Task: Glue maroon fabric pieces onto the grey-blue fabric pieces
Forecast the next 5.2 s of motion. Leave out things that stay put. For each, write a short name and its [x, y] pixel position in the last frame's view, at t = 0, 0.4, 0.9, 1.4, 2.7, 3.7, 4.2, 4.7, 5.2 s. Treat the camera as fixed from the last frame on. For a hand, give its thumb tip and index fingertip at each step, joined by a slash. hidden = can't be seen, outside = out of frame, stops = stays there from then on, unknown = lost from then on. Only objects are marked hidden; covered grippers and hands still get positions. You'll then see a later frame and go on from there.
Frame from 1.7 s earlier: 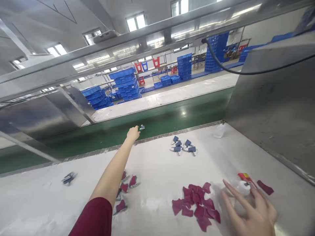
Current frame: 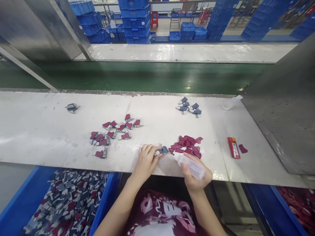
translucent plastic glue bottle: [192, 167] [186, 159] [187, 159] [190, 163] [196, 157] [218, 141] stops
grey-blue piece with white tip: [163, 151] [164, 151] [165, 150] [164, 151] [163, 151] [158, 146] [170, 151] stops
maroon fabric piece: hidden hidden hidden hidden hidden [199, 153] [173, 154] stops
left hand: [160, 154]/[162, 150] [162, 155]/[163, 151] [161, 154]/[162, 151] [163, 155]/[162, 151] [162, 154]/[162, 151] [158, 148]/[157, 141] [169, 156]/[169, 147] [169, 158]/[170, 149] [171, 157]/[171, 150]
right hand: [181, 161]/[184, 155] [177, 154]/[179, 150] [178, 153]/[180, 150] [182, 157]/[183, 155] [190, 151]/[191, 148] [198, 152]/[201, 152] [175, 155]/[177, 153] [175, 156]/[176, 154] [178, 158]/[176, 157]

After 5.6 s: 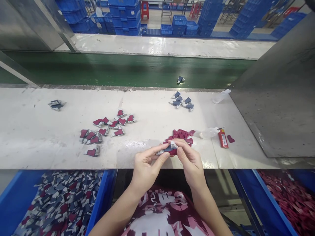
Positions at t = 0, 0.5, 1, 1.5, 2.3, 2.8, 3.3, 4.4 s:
grey-blue piece with white tip: [168, 148] [167, 149] [167, 149] [166, 146] [165, 149] [165, 145] [180, 143] [176, 151]
maroon fabric piece: [172, 152] [170, 153] [168, 151] [166, 149] [167, 145] [166, 142] [182, 140] [178, 151]
left hand: [169, 153]/[169, 145] [168, 154]/[169, 146] [167, 154]/[168, 147] [165, 153]/[169, 146] [165, 148]/[167, 158] [166, 145]/[168, 148] [144, 83]/[140, 82] [153, 144]/[163, 141]
right hand: [177, 148]/[169, 145] [175, 149]/[168, 145] [173, 150]/[167, 145] [169, 146]/[166, 141] [165, 151]/[163, 146] [166, 148]/[168, 145] [182, 145]/[185, 142] [177, 152]/[182, 158]

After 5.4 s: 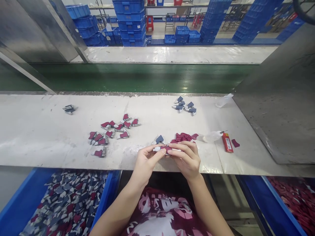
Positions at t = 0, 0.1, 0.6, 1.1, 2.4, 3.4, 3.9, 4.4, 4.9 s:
translucent plastic glue bottle: [212, 136] [212, 136] [212, 136] [212, 136] [201, 153] [197, 152] [185, 150] [181, 150] [183, 150]
grey-blue piece with white tip: [164, 149] [163, 150] [144, 142] [141, 137] [141, 134] stops
grey-blue piece with white tip: [158, 140] [158, 140] [158, 140] [158, 140] [149, 140] [163, 141] [161, 146] stops
maroon fabric piece: [166, 149] [165, 149] [146, 142] [142, 136] [141, 134] stops
left hand: [167, 149]/[168, 146] [166, 148]/[167, 146] [144, 140]/[146, 137] [142, 137]/[143, 133] [149, 143]/[148, 139] [159, 137]/[161, 139] [163, 149]/[161, 146] stops
right hand: [170, 152]/[168, 151] [169, 151]/[166, 150] [200, 145]/[202, 141] [211, 141]/[212, 139] [192, 149]/[195, 145] [188, 149]/[192, 143] [177, 148]/[180, 144] [174, 146]/[176, 143] [176, 147]/[178, 144]

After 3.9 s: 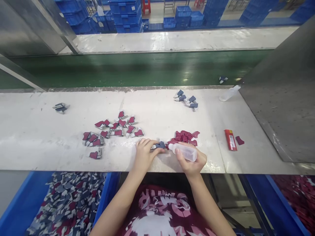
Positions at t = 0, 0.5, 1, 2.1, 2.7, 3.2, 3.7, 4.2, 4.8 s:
translucent plastic glue bottle: [185, 151] [180, 151] [183, 151] [175, 153] [181, 148] [220, 136] [215, 136] stops
grey-blue piece with white tip: [223, 80] [223, 80] [223, 80] [223, 80] [223, 80] [223, 80] [181, 76] [178, 86] [175, 90]
left hand: [161, 149]/[159, 145] [162, 150]/[159, 146] [162, 148]/[159, 146] [162, 149]/[159, 148] [164, 150]/[159, 147] [165, 147]/[159, 136] [177, 82]/[171, 83] [172, 89]/[172, 90] [160, 148]/[160, 143]
right hand: [176, 149]/[179, 145] [173, 147]/[175, 144] [175, 148]/[178, 144] [168, 149]/[169, 147] [173, 145]/[175, 143] [210, 135]/[226, 137] [211, 146]/[235, 144] [198, 143]/[198, 140] [195, 144]/[197, 144]

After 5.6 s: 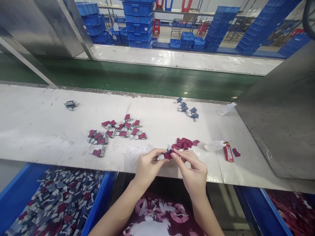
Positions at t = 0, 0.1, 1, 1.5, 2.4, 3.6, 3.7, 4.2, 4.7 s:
grey-blue piece with white tip: [166, 154] [166, 154] [174, 156] [175, 155] [173, 153] [174, 160] [174, 161] [175, 166] [172, 173]
maroon fabric piece: [168, 156] [168, 156] [177, 158] [176, 158] hidden [172, 156] [172, 157] [179, 162] [177, 167]
left hand: [168, 158]/[168, 154] [169, 158]/[168, 154] [175, 162]/[174, 153] [174, 161]/[176, 154] [172, 158]/[173, 153] [173, 160]/[173, 160] [173, 159]/[173, 160] [177, 171]/[178, 163] [176, 174]/[176, 172]
right hand: [173, 155]/[172, 150] [173, 155]/[172, 151] [182, 156]/[179, 144] [184, 153]/[175, 149] [176, 155]/[170, 148] [173, 161]/[175, 158] [174, 161]/[175, 159] [173, 171]/[182, 163] [170, 173]/[178, 172]

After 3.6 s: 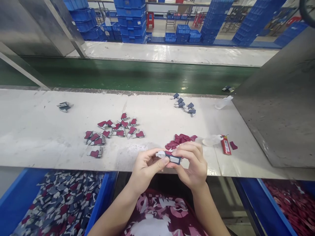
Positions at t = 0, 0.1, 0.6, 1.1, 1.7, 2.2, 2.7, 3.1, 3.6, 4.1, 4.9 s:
translucent plastic glue bottle: [212, 140] [212, 140] [212, 140] [212, 140] [212, 140] [212, 140] [212, 140] [212, 140] [212, 140] [216, 138] [227, 162]
grey-blue piece with white tip: [170, 157] [170, 158] [172, 163] [169, 171] [168, 154] [169, 153] [162, 151] [117, 127] hidden hidden hidden
grey-blue piece with white tip: [228, 88] [228, 88] [228, 88] [228, 88] [228, 88] [228, 88] [228, 88] [228, 88] [228, 88] [193, 79] [168, 142]
maroon fabric piece: [169, 153] [168, 154] [176, 159] [174, 164] [170, 157] [166, 154] [163, 153] [119, 126] hidden hidden hidden
left hand: [170, 157]/[171, 157] [170, 157]/[171, 157] [174, 168]/[175, 160] [172, 171]/[172, 170] [169, 157]/[165, 146] [170, 158]/[167, 147] [164, 154]/[161, 146] [120, 128]/[120, 125] [157, 95]/[160, 94] [184, 84]/[182, 80] [159, 142]/[162, 143]
right hand: [170, 158]/[172, 155] [171, 158]/[172, 156] [170, 168]/[179, 160] [167, 170]/[174, 169] [174, 167]/[187, 147] [175, 157]/[169, 146] [165, 154]/[163, 145] [209, 146]/[213, 139] [197, 144]/[199, 136] [205, 144]/[207, 133] [222, 157]/[220, 151]

